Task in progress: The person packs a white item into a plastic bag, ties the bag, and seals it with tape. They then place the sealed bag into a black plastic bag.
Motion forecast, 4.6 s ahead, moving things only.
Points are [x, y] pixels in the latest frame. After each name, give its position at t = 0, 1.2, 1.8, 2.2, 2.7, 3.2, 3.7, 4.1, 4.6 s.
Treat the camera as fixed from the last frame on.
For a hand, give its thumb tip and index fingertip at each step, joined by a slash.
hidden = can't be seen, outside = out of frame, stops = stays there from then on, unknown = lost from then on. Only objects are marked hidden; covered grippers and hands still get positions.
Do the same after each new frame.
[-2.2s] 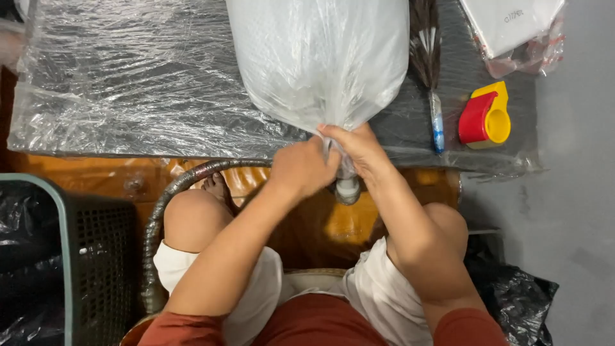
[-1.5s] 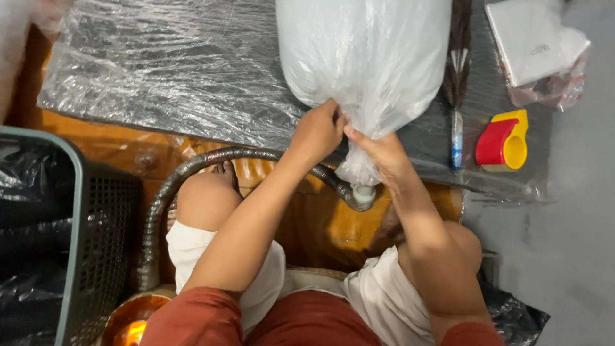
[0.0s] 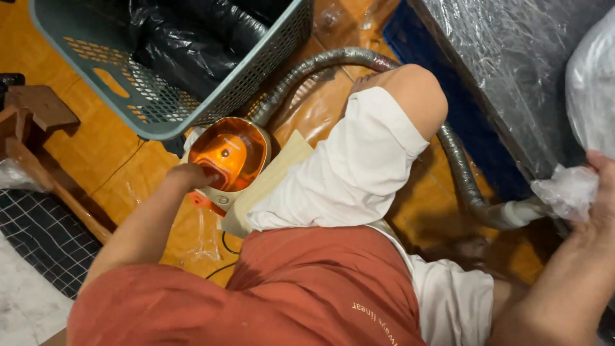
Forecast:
white pillow in clear plastic bag: [594, 91] outside outside outside outside outside outside outside outside
grey vacuum hose with nozzle: [384, 63] [437, 87] [477, 121] [473, 80] [474, 73] stops
left hand: [222, 177]/[197, 189] [219, 200]/[214, 184] outside outside outside outside outside outside outside
right hand: [593, 153]/[593, 163] [584, 150]/[604, 138] [562, 146]/[574, 149] [546, 153]/[558, 157] [540, 148]/[542, 157] [540, 152]/[542, 156] [537, 152]/[535, 158] stops

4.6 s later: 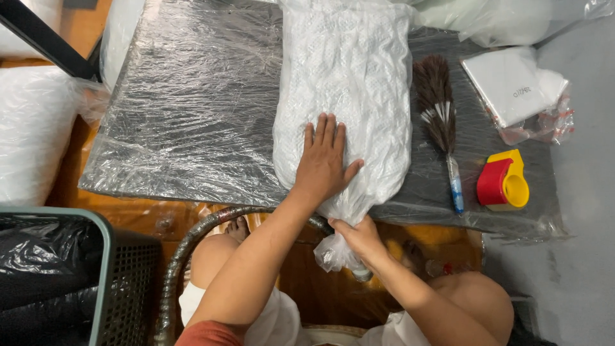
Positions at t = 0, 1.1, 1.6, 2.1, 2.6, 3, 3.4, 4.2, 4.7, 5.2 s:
white pillow in clear plastic bag: [344, 96] [336, 97] [333, 102] [331, 97] [338, 102] [347, 103] [350, 108] [361, 121] [361, 112] [355, 117]
grey vacuum hose with nozzle: [255, 209] [255, 210] [258, 214] [255, 214] [233, 217] [292, 221] [295, 219] [343, 233] [368, 240] [364, 239]
left hand: [364, 163]/[341, 127] [360, 163]/[341, 129] [357, 165]/[341, 131] [348, 149]/[323, 126] [315, 129]/[290, 137] [319, 129]/[303, 138] [305, 118]/[296, 139] [379, 98]/[350, 78] [408, 64]/[387, 41] unknown
right hand: [327, 217]/[336, 211] [330, 219]/[337, 217] [327, 217]/[337, 216] [328, 218]/[342, 210] [327, 222]/[337, 221] [335, 218]/[343, 214] [331, 219]/[338, 214] [329, 234]/[332, 221] [328, 236]/[334, 229] [328, 237]/[336, 228]

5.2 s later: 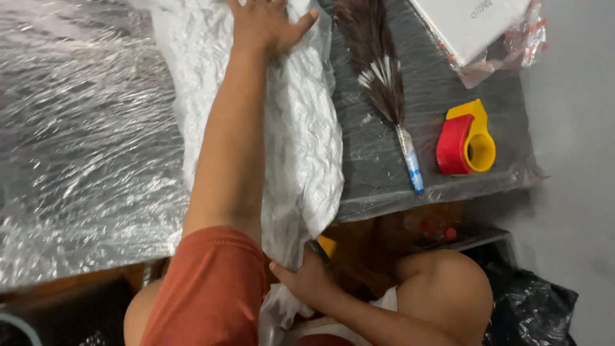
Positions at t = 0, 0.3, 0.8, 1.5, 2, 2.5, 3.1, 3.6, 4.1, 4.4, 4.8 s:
white pillow in clear plastic bag: [274, 106] [266, 106] [260, 111] [259, 114] [264, 115] [259, 115] [254, 120] [256, 117] [259, 114] [266, 116] [261, 119]
grey vacuum hose with nozzle: [317, 250] [252, 271] [128, 311] [129, 297] [137, 293] [128, 315] [127, 307] [126, 301] hidden hidden hidden

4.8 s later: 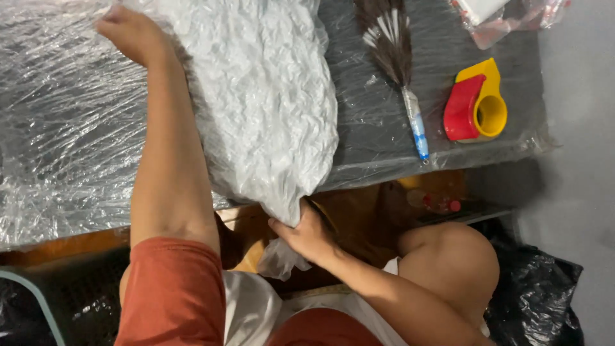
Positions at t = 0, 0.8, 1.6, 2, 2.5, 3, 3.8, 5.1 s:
white pillow in clear plastic bag: [258, 82] [237, 69] [239, 65] [246, 64] [251, 69] [254, 72] [255, 70] [258, 81]
grey vacuum hose with nozzle: hidden [325, 212] [330, 206] [328, 211] [326, 208] [325, 211] [323, 213] [136, 238]
left hand: [118, 8]/[122, 10] [328, 26]/[332, 26] [350, 16]/[339, 8] [371, 62]/[331, 57] [380, 59]/[340, 57] [362, 126]/[336, 117] [334, 120]/[329, 122] unknown
right hand: [272, 223]/[280, 200] [276, 222]/[284, 211] [277, 215]/[278, 211] [272, 221]/[284, 205] [271, 218]/[284, 217] [266, 220]/[284, 208] stops

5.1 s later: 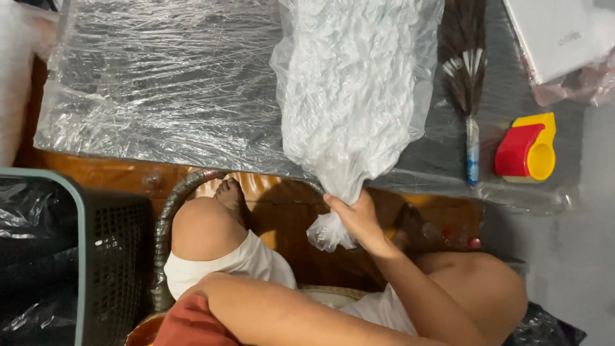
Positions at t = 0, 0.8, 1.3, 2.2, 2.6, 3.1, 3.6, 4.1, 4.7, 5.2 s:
grey vacuum hose with nozzle: [197, 179] [200, 176] [205, 175] [217, 175] [216, 174] [218, 173] [218, 174] [214, 174] [220, 175] [302, 186]
right hand: [320, 194]/[334, 191] [323, 192]/[333, 195] [324, 195]/[332, 198] [331, 207]/[333, 211] [333, 212]/[335, 215] [331, 213]/[336, 217] [331, 212]/[337, 217] [331, 210]/[338, 217] [329, 211]/[329, 217] [336, 207]/[341, 215]

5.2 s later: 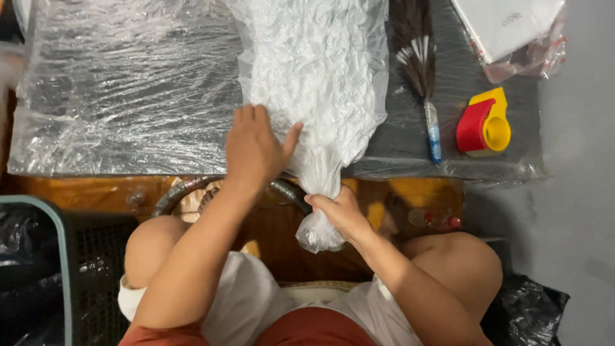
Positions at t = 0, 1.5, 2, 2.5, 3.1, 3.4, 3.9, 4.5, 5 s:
grey vacuum hose with nozzle: [274, 184] [243, 200] [245, 209] [243, 208] [230, 220] [226, 223] [231, 228] [228, 240] [208, 220]
left hand: [304, 132]/[265, 124] [329, 194]/[325, 191] [290, 198]/[299, 184] [285, 202]/[304, 193] [306, 216]/[305, 221] [317, 228]/[291, 207] [320, 242]/[293, 216] [326, 262]/[297, 228] [248, 248]/[260, 245]
right hand: [308, 200]/[314, 207] [299, 180]/[304, 177] [295, 170]/[294, 174] [300, 161]/[298, 166] [296, 148]/[295, 154] [293, 151]/[293, 155] [297, 148]/[295, 153] [312, 134]/[299, 140] [321, 136]/[322, 151]

